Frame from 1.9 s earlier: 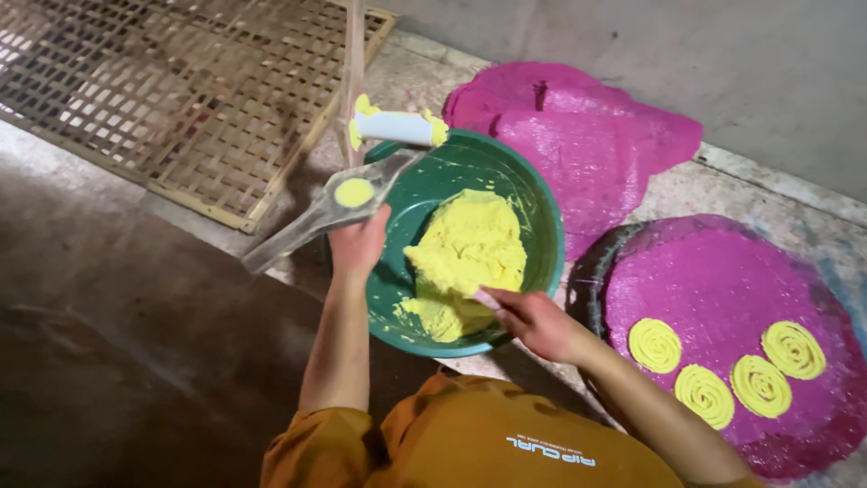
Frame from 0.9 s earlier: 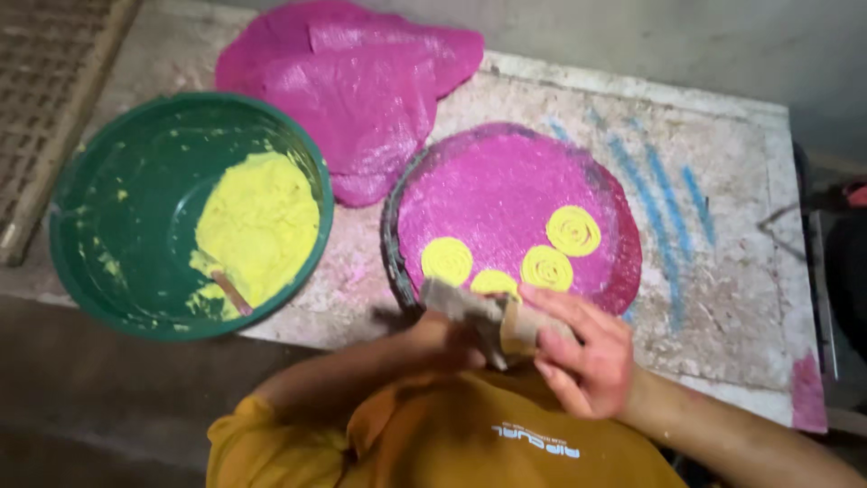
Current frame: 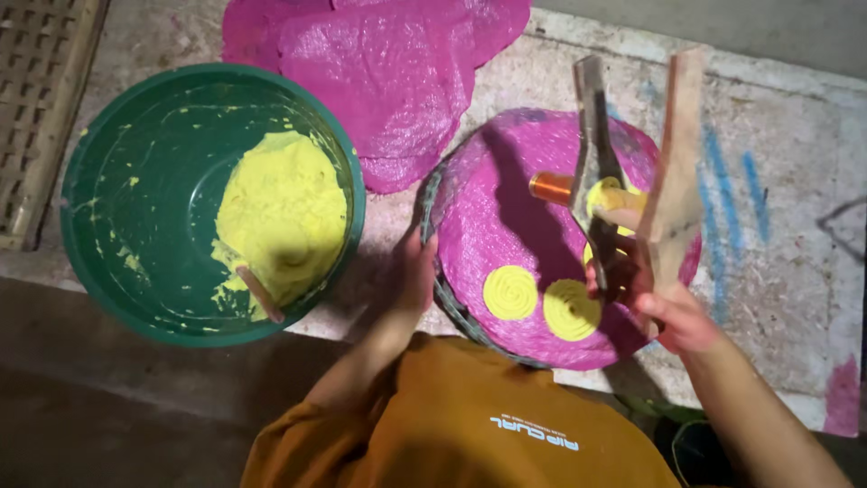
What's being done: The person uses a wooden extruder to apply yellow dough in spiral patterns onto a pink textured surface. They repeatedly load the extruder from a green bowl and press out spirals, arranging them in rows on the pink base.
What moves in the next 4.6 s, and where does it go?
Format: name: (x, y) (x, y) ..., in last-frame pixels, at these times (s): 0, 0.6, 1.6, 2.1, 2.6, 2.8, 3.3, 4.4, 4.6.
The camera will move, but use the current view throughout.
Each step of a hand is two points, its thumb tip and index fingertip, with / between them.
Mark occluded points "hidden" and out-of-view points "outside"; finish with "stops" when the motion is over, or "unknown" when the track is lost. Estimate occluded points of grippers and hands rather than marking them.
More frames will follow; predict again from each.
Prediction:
wooden dough extruder: (631, 206) (528, 248) (532, 209) (522, 213) (501, 197) (537, 209) (499, 183) (594, 184) (603, 188)
round tray with pink mesh: (558, 237) (539, 195) stops
left hand: (436, 235)/(436, 215) (408, 171)/(453, 123) (412, 113)/(439, 110) (403, 108)/(432, 112) (368, 94)/(402, 94) (414, 108)/(447, 110) (371, 81)/(407, 80) (511, 207)/(515, 186) (491, 198)/(501, 179)
right hand: (643, 303)/(611, 236) (608, 286)/(563, 296) (609, 240)/(590, 282) (595, 248)/(580, 290) (564, 239)/(559, 272) (602, 243)/(591, 285) (553, 223)/(552, 249) (637, 224)/(612, 246) (644, 226)/(610, 253)

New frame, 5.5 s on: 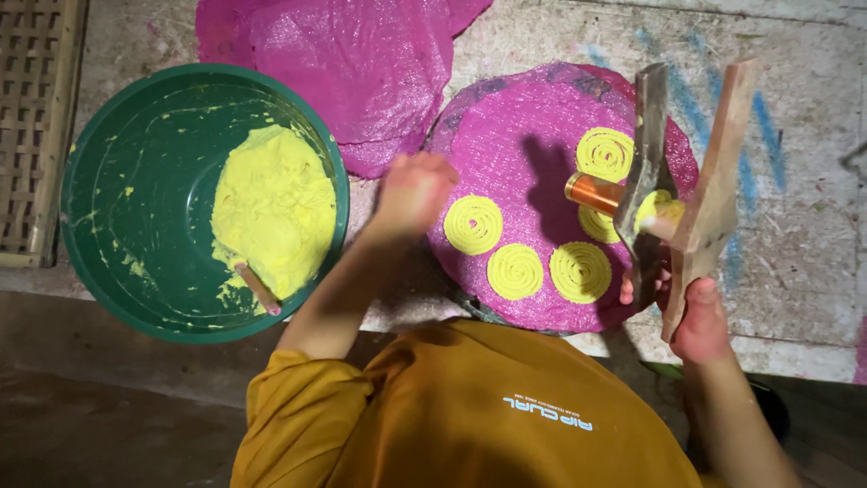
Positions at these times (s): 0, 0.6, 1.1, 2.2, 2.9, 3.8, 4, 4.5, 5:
wooden dough extruder: (671, 214) (709, 199) (696, 199) (562, 173) (593, 153) (576, 128) (558, 155) (633, 127) (621, 140)
left hand: (449, 185)/(453, 180) (415, 197)/(411, 165) (475, 187)/(479, 151) (443, 78)/(473, 96) (463, 55)/(498, 70) (456, 19)/(497, 40) (436, 50)/(473, 70) (522, 10)/(562, 30) (543, 151)/(561, 137)
right hand: (710, 287)/(648, 253) (749, 270)/(667, 247) (737, 262)/(672, 240) (617, 202)/(618, 249) (651, 174)/(655, 220) (628, 149)/(621, 171) (610, 181)/(611, 226) (693, 154)/(683, 181) (672, 176)/(664, 199)

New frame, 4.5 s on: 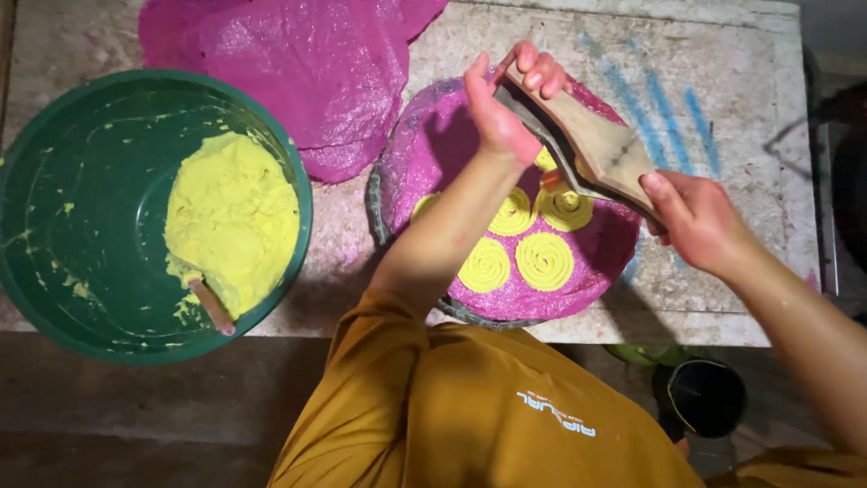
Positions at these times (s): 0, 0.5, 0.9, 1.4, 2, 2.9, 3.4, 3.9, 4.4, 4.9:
wooden dough extruder: (596, 156) (585, 167) (607, 157) (653, 221) (679, 250) outside outside outside outside outside
small wooden spatula: (210, 304) (210, 304) (210, 304) (210, 304) (210, 304) (210, 304) (195, 289) (179, 274) (223, 293) (208, 303)
left hand: (487, 50)/(525, 68) (512, 177)/(529, 164) (501, 185)/(502, 160) (488, 217)/(493, 209) (477, 237)/(489, 222) outside (36, 404)/(57, 385) outside outside outside
right hand: (652, 180)/(644, 204) (634, 200)/(628, 221) (644, 191)/(636, 220) (691, 275)/(637, 261) (712, 307)/(648, 285) outside outside (103, 338)/(99, 318) (168, 346)/(165, 334) (142, 356)/(129, 348)

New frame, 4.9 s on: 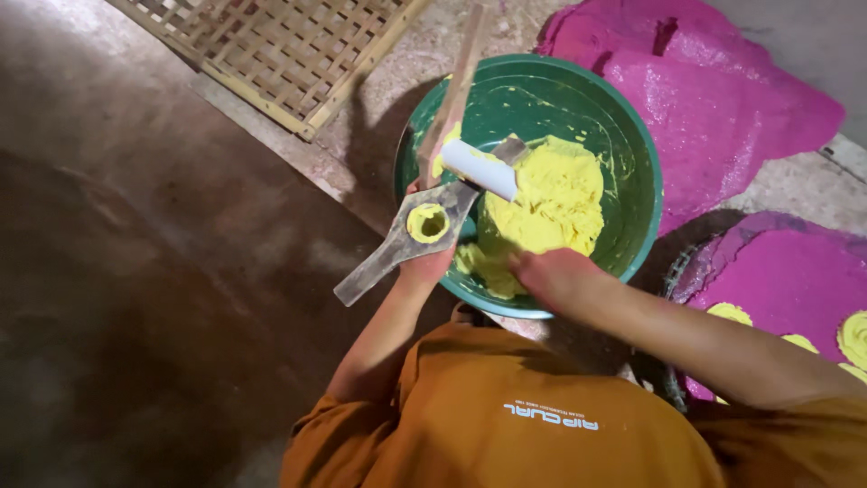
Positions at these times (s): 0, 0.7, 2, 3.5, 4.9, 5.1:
wooden dough extruder: (433, 197) (501, 217) (475, 151) (438, 126) outside outside
small wooden spatula: (508, 260) (577, 245) (556, 222) (509, 238) (526, 246) (526, 246)
round tray with pink mesh: (779, 312) (779, 312) (779, 312) (779, 312) (779, 312) (744, 314)
left hand: (461, 213)/(438, 181) (497, 223)/(485, 175) (500, 187)/(461, 130) (454, 154)/(432, 115) (766, 387)/(789, 358) (782, 294)/(798, 237)
right hand: (529, 276)/(513, 262) (597, 249)/(578, 238) (583, 251)/(571, 230) (533, 257)/(525, 237) outside outside/(845, 439)

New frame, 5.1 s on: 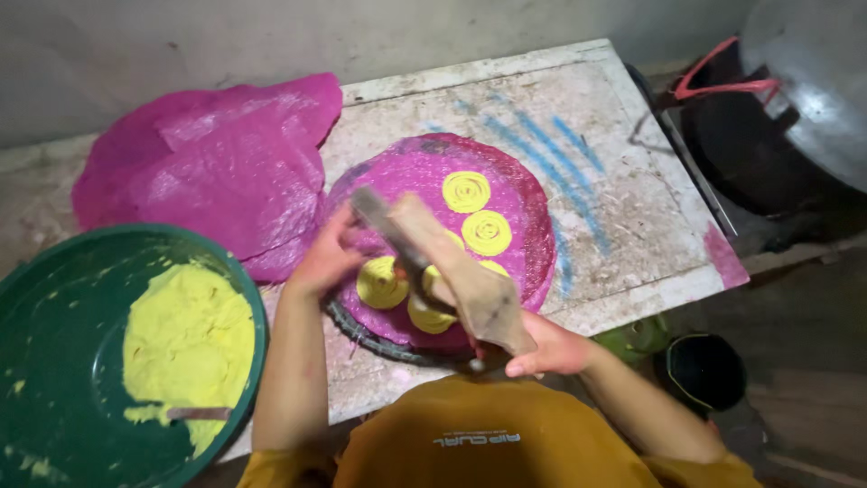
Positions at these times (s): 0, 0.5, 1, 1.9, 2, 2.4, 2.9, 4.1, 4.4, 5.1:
wooden dough extruder: (458, 287) (555, 244) (452, 296) (446, 269) (453, 257) (427, 262) (480, 258) (487, 241) (492, 228) (468, 266)
round tray with pink mesh: (438, 247) (456, 243) (394, 234) stops
small scrap of yellow dough: hidden hidden hidden hidden (315, 267) (315, 267) (418, 294) (326, 256) hidden hidden
left hand: (375, 263)/(365, 205) (379, 281)/(350, 269) (336, 255)/(359, 218) (320, 216)/(339, 198) (324, 209)/(343, 192) (293, 207)/(315, 188) (410, 270)/(420, 271) (335, 258)/(343, 249) (228, 288)/(198, 262) (347, 238)/(363, 203)
right hand: (512, 374)/(476, 328) (560, 328)/(531, 271) (525, 317)/(469, 335) (528, 277)/(520, 304) (529, 269)/(527, 296) (513, 273)/(510, 307) (542, 274)/(515, 291) (545, 272)/(505, 262) (552, 265)/(497, 265) (549, 267)/(537, 290)

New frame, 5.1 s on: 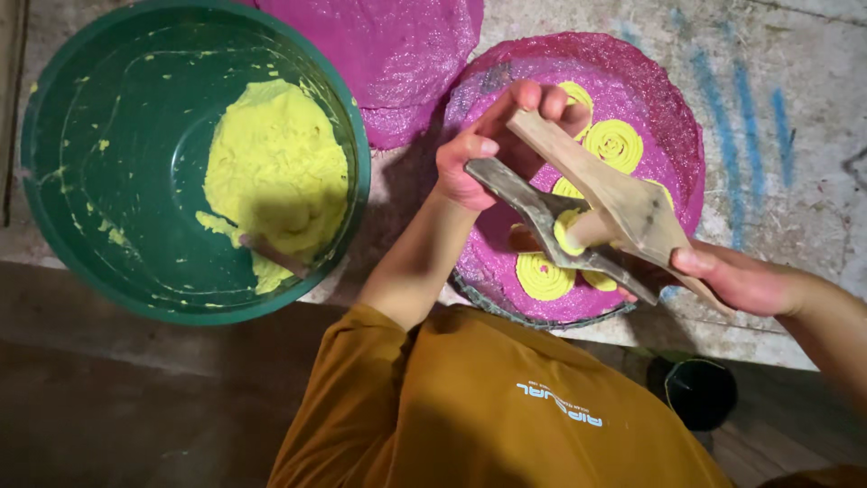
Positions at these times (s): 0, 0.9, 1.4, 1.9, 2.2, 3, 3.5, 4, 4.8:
wooden dough extruder: (599, 224) (630, 206) (658, 169) (647, 181) (694, 199) (737, 193) (702, 191) (681, 189) (594, 223)
left hand: (487, 152)/(525, 111) (510, 173)/(527, 158) (512, 218)/(523, 197) (521, 160)/(527, 155) (410, 141)/(414, 118) (637, 347)/(684, 328) (675, 319)/(724, 312) (653, 292)/(686, 305) (472, 133)/(567, 62)
right hand: (680, 251)/(636, 260) (720, 251)/(640, 245) (731, 229)/(640, 203) (722, 240)/(618, 222) (757, 261)/(618, 255) (705, 273)/(586, 280) (707, 284)/(585, 286) (708, 277)/(583, 278) (681, 239)/(595, 259)

